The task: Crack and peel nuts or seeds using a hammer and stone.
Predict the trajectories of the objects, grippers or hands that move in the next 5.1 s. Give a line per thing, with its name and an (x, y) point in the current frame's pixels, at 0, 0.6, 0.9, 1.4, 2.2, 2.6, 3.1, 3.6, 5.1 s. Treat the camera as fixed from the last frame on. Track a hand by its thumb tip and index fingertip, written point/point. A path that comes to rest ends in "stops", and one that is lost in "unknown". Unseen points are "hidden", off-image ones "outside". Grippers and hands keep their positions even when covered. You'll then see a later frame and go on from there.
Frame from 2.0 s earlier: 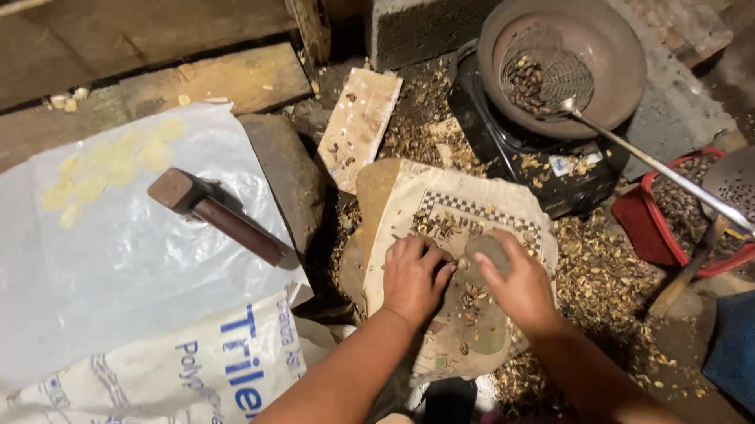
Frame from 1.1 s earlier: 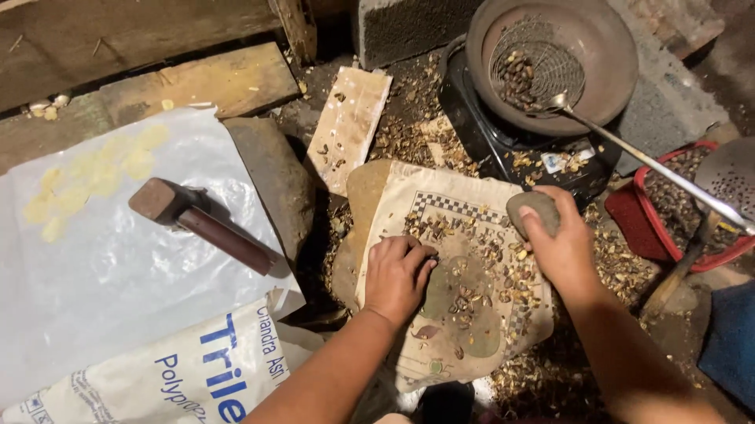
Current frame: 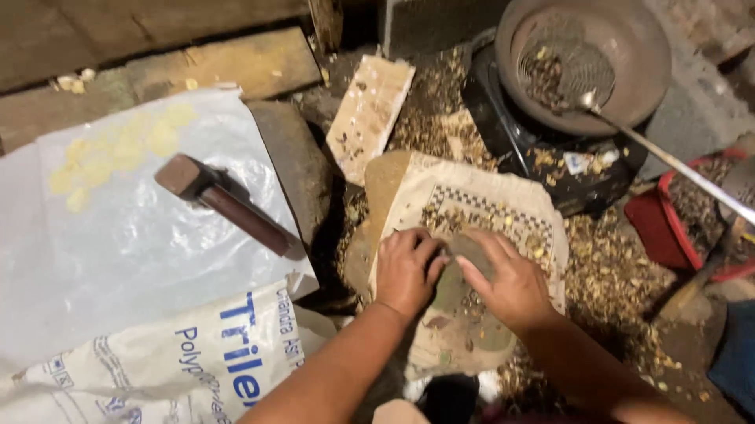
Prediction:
round grey stone: (471, 256) (460, 241) (458, 233) (435, 243) (430, 235) (444, 239) (491, 282) (477, 281) hidden
left hand: (442, 259)/(439, 240) (435, 255)/(427, 242) (416, 249)/(420, 237) (400, 265)/(408, 252) (415, 251)/(407, 219) (431, 267)/(413, 223) (460, 306)/(433, 239) (462, 315)/(436, 241) (469, 283)/(468, 278)
right hand: (458, 267)/(458, 239) (449, 258)/(448, 230) (449, 246)/(452, 217) (429, 253)/(427, 226) (425, 247)/(422, 218) (439, 245)/(439, 216) (484, 291)/(481, 262) (472, 287)/(465, 258) (569, 269)/(567, 262)

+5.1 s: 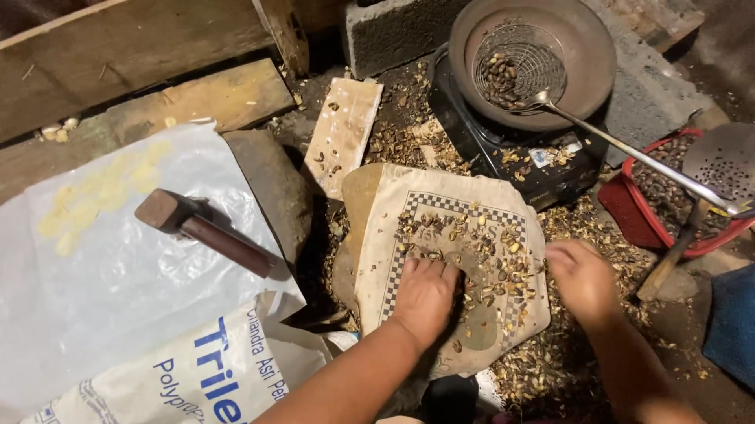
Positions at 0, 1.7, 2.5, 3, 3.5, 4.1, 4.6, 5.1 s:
handful of peeled yellow kernels: hidden (473, 275) (466, 223) (379, 309) (386, 296) (386, 262) (311, 200) (323, 202)
left hand: (452, 283)/(451, 279) (377, 394)/(387, 376) (392, 304)/(407, 297) (383, 280)/(389, 294) (385, 273)/(390, 282) (378, 240)/(392, 241) (296, 185)/(308, 184) (311, 190)/(326, 182)
right hand: (551, 260)/(548, 253) (467, 288)/(459, 280) (456, 233)/(454, 226) (411, 250)/(397, 243) (459, 251)/(454, 247) (387, 198)/(386, 193) (305, 118)/(306, 120) (299, 108)/(300, 109)

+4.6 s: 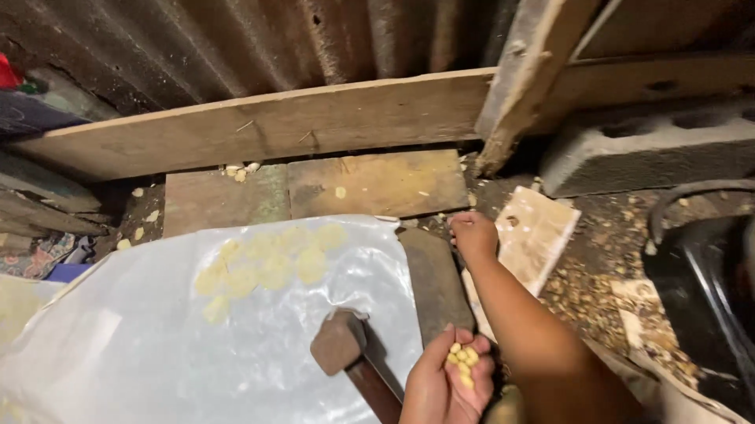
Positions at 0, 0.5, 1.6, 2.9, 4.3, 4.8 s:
square-headed hammer with brown handle: (356, 367) (356, 367) (356, 367) (356, 367) (375, 380) (445, 344)
handful of peeled yellow kernels: (462, 360) (471, 358) hidden (218, 383) hidden hidden
left hand: (448, 331)/(465, 338) (458, 335)/(479, 333) (240, 289)/(266, 285) (214, 382)/(223, 368) (288, 333)/(295, 320) (351, 321)/(344, 316)
right hand: (456, 222)/(455, 222) (468, 229)/(467, 228) (176, 349)/(203, 377) (251, 392)/(254, 374) (366, 392)/(393, 373) (412, 349)/(413, 370)

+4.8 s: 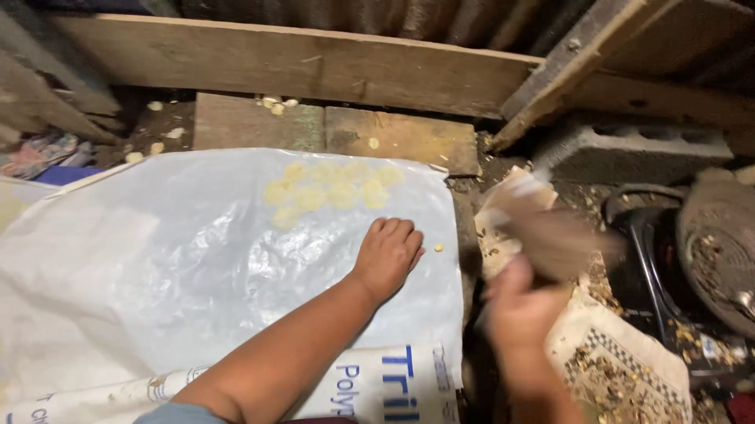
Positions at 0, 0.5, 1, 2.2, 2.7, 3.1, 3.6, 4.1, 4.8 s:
square-headed hammer with brown handle: (540, 253) (455, 259) (445, 267) (479, 218) (501, 200) (417, 222) (417, 214) (457, 190) (394, 220)
handful of peeled yellow kernels: hidden hidden hidden hidden hidden hidden hidden (362, 230) (336, 238)
left hand: (420, 248)/(415, 242) (403, 255)/(403, 250) (398, 240)/(393, 239) (384, 239)/(382, 230) (395, 239)/(393, 211) (373, 272)/(362, 248) (342, 240)/(342, 235) (362, 239)/(354, 232) (345, 234)/(343, 216)
right hand: (504, 260)/(493, 281) (439, 266)/(467, 262) (436, 283)/(461, 281) (452, 234)/(448, 248) (476, 214)/(467, 251) (408, 239)/(434, 243) (408, 235)/(431, 240) (423, 199)/(432, 216) (397, 239)/(406, 231)

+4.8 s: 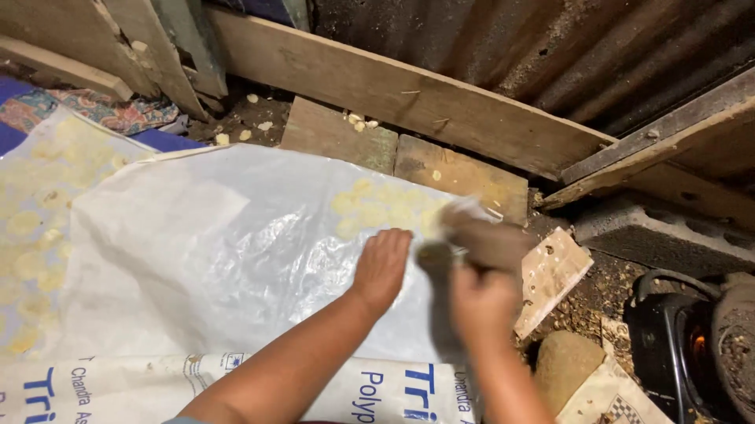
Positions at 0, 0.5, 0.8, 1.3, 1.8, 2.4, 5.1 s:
square-headed hammer with brown handle: (484, 253) (449, 263) (447, 247) (565, 199) (474, 210) (426, 224) (400, 292)
handful of peeled yellow kernels: (400, 257) (382, 258) (372, 259) (389, 247) hidden hidden hidden
left hand: (409, 255)/(412, 238) (377, 269)/(379, 261) (376, 261)/(372, 254) (385, 255)/(380, 245) (373, 255)/(377, 233) (339, 256)/(345, 242) unknown
right hand: (471, 271)/(478, 265) (443, 275)/(464, 273) (436, 260)/(460, 259) (504, 226)/(526, 199) (443, 221)/(448, 241) (405, 250)/(430, 256) outside

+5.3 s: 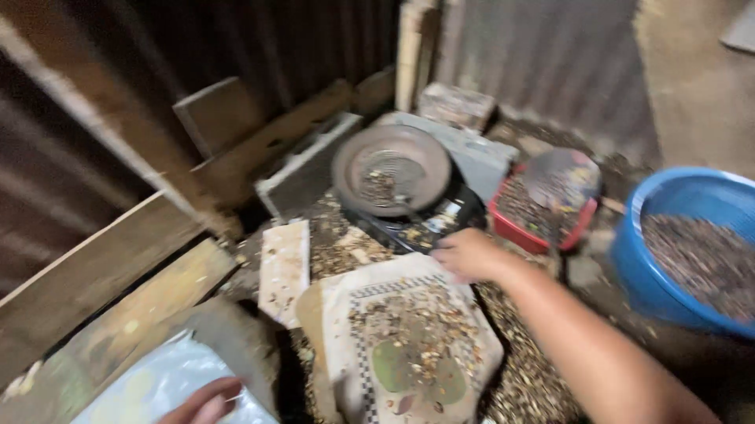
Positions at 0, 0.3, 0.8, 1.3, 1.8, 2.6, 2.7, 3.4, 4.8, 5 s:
long-handled wire skimmer: (403, 203) (411, 202) (384, 198) (350, 188) (337, 193) (377, 207) stops
perforated metal spatula: (558, 198) (558, 198) (581, 127) (431, 166) (410, 165) (425, 147) (429, 148) (572, 208) (562, 222) (562, 223)
left hand: (218, 400)/(232, 386) (378, 264)/(412, 280) (387, 272)/(401, 272) (347, 267)/(362, 271) (338, 267)/(352, 268) (361, 257)/(382, 272) (380, 282)/(391, 309) unknown
right hand: (436, 257)/(440, 265) (545, 258)/(576, 256) (549, 242)/(553, 232) (463, 209)/(456, 197) (452, 211)/(445, 203) (468, 222)/(472, 192) (471, 225)/(474, 200) (609, 294)/(603, 264) (593, 283)/(592, 272) (592, 282)/(592, 273)

